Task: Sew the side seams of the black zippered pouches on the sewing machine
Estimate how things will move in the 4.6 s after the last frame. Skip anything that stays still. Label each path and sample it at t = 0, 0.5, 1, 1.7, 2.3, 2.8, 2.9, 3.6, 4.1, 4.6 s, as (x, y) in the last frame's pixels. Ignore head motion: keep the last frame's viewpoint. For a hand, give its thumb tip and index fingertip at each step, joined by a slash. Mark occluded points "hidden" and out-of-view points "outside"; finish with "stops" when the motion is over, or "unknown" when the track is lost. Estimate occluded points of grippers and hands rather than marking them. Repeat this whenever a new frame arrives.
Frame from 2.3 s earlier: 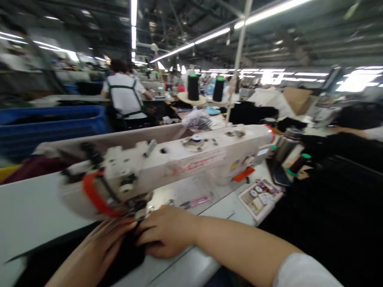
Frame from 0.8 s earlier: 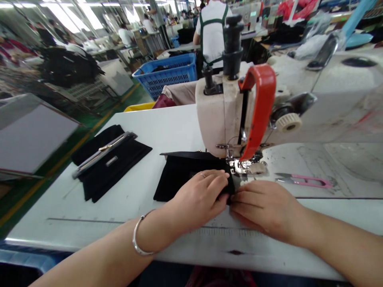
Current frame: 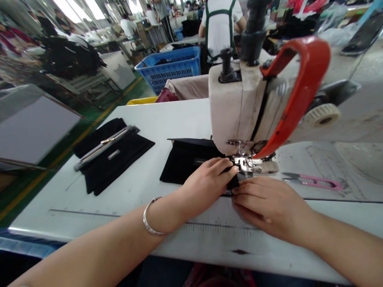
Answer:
black zippered pouch: (197, 162) (200, 162) (200, 162) (197, 161) (197, 159) (196, 160) (196, 160) (198, 155) (200, 151) (201, 151)
left hand: (229, 180)/(240, 173) (231, 183)/(239, 182) (232, 180)/(237, 181) (226, 168)/(228, 167) (226, 167)/(229, 164) (233, 177)/(234, 175) (232, 177)/(234, 176) (233, 176)/(231, 178) (232, 177)/(237, 177) (232, 176)/(236, 176)
right hand: (238, 206)/(232, 205) (252, 196)/(245, 197) (243, 195)/(236, 189) (242, 185)/(232, 177) (241, 184)/(238, 180) (240, 193)/(234, 192) (240, 194)/(235, 193) (241, 188)/(236, 189) (241, 189)/(234, 186) (248, 192)/(244, 192)

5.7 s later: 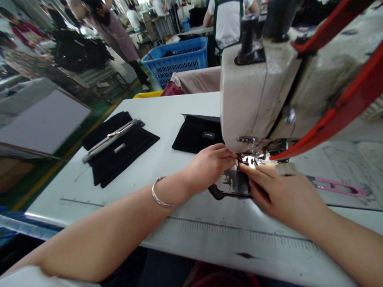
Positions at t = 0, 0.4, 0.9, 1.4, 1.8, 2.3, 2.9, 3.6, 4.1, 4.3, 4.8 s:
black zippered pouch: (206, 136) (207, 136) (196, 184) (222, 214) (223, 215) (225, 217) (225, 218) (225, 214) (221, 201) (221, 197) (224, 203)
left hand: (238, 163)/(237, 165) (238, 163)/(238, 165) (219, 157)/(215, 150) (218, 172)/(227, 166) (218, 173)/(241, 169) (228, 176)/(246, 168) (228, 180)/(242, 175) (233, 178)/(243, 170) (210, 240)/(232, 222) (217, 243)/(232, 229) (238, 263)/(251, 255)
right hand: (253, 180)/(242, 165) (252, 180)/(242, 167) (251, 184)/(237, 172) (253, 185)/(244, 181) (257, 188)/(246, 183) (252, 189)/(246, 182) (259, 197)/(245, 189) (258, 192)/(246, 188) (252, 266)/(239, 250) (253, 268)/(244, 258) (271, 286)/(257, 276)

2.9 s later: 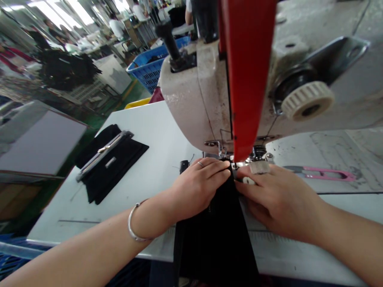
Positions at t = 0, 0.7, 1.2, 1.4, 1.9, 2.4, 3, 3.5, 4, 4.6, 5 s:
black zippered pouch: (217, 221) (219, 216) (211, 205) (212, 200) (214, 207) (214, 206) (211, 206) (209, 200) (204, 175) (203, 156) (199, 141)
left hand: (218, 182)/(231, 174) (222, 179)/(232, 169) (201, 246)/(222, 226) (211, 247)/(226, 231) (233, 265)/(245, 255) (243, 270)/(256, 269) (239, 283)/(251, 271) (236, 214)/(245, 195) (228, 236)/(240, 230) (227, 193)/(234, 189) (225, 171)/(231, 170)
right hand: (250, 195)/(237, 189) (249, 190)/(238, 187) (248, 266)/(233, 252) (249, 268)/(239, 259) (266, 285)/(251, 277) (269, 279)/(259, 275) (266, 284)/(247, 269) (263, 284)/(240, 262) (253, 237)/(237, 230) (241, 204)/(233, 192) (239, 191)/(231, 176)

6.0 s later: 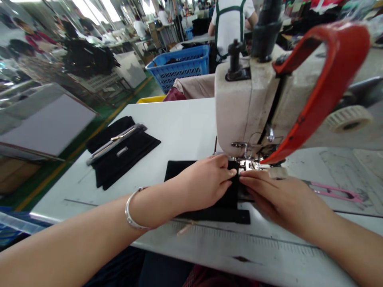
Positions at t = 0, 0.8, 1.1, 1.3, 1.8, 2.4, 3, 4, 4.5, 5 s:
black zippered pouch: (205, 194) (205, 182) (204, 182) (205, 183) (202, 160) (205, 145) (202, 160) (204, 157) (203, 157) (202, 150)
left hand: (232, 182)/(235, 176) (245, 228)/(244, 198) (235, 215)/(242, 200) (238, 218)/(244, 200) (234, 186)/(240, 174) (228, 176)/(233, 163) (236, 180)/(240, 182) (237, 178)/(240, 179) (238, 178)/(241, 182) (239, 171)/(240, 171)
right hand: (255, 193)/(241, 182) (259, 190)/(246, 187) (258, 192)/(241, 186) (257, 194)/(240, 189) (256, 185)/(240, 171) (257, 174)/(261, 174) (250, 183)/(247, 182) (252, 181)/(246, 181) (249, 186)/(243, 180) (253, 176)/(243, 174)

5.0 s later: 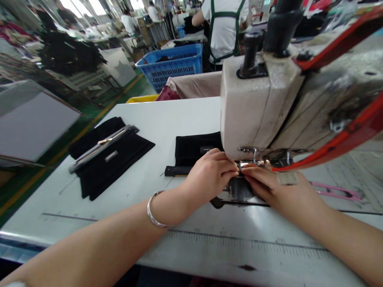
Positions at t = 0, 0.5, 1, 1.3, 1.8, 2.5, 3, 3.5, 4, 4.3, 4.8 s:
black zippered pouch: (200, 152) (201, 151) (200, 150) (194, 154) (193, 152) hidden hidden hidden hidden hidden hidden
black zippered pouch: (108, 155) (108, 155) (108, 155) (108, 155) (108, 155) (108, 155) (110, 149) (207, 240) outside outside outside
left hand: (239, 173)/(241, 173) (238, 170)/(239, 172) (236, 170)/(238, 171) (232, 168)/(236, 172) (227, 177)/(235, 165) outside (54, 168)/(50, 155) outside unknown
right hand: (255, 178)/(244, 175) (257, 176)/(244, 176) (249, 176)/(242, 175) (244, 176)/(238, 174) (242, 173)/(237, 170) (261, 192)/(251, 181) unknown

